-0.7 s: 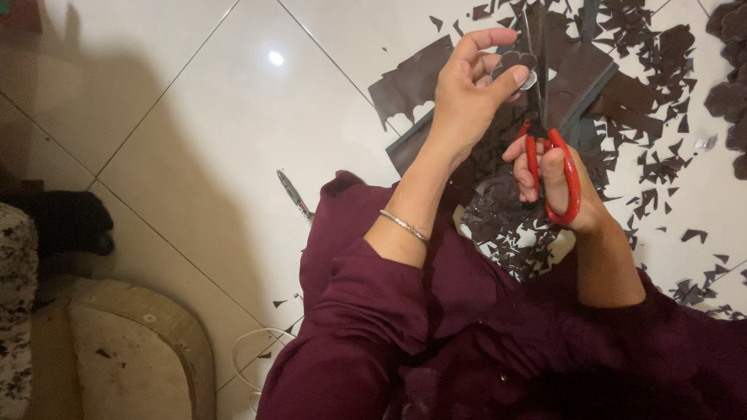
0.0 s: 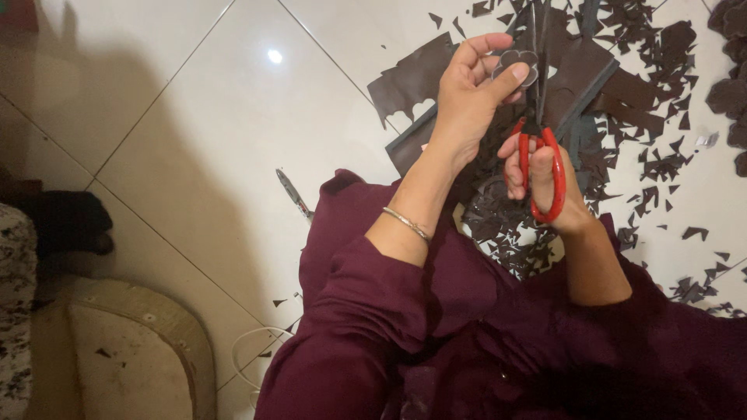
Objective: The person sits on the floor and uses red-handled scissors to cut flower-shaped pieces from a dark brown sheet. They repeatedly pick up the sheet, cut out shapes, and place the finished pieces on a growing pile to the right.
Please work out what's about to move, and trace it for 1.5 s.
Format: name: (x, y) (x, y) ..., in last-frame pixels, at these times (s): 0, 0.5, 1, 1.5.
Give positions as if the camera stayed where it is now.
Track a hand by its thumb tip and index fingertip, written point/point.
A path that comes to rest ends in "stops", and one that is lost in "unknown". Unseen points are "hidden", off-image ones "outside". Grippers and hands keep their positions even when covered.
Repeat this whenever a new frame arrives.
red-handled scissors: (536, 126) (535, 126) (559, 116) (697, 133)
dark brown flower-shaped piece: (517, 68) (521, 69) (528, 75) (594, 138)
left hand: (522, 69)/(510, 40) (524, 69)/(510, 45) (530, 78)/(526, 49) (559, 127)/(571, 118)
right hand: (548, 153)/(504, 156) (548, 152)/(502, 155) (554, 132)/(524, 139) (619, 154)/(636, 154)

